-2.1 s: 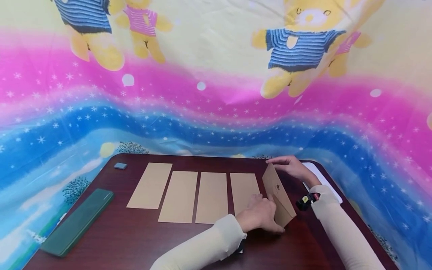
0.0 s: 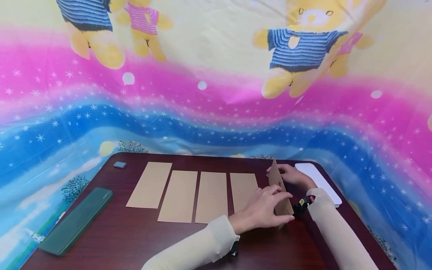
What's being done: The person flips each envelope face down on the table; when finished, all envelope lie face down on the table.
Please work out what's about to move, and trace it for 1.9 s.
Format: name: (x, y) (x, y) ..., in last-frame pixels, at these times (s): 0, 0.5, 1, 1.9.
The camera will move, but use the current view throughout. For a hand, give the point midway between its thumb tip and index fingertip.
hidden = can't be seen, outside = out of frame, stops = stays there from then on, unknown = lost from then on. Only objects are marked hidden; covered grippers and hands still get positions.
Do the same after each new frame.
left hand: (296, 208) (285, 208) (281, 220) unknown
right hand: (273, 174) (287, 166) (288, 171) unknown

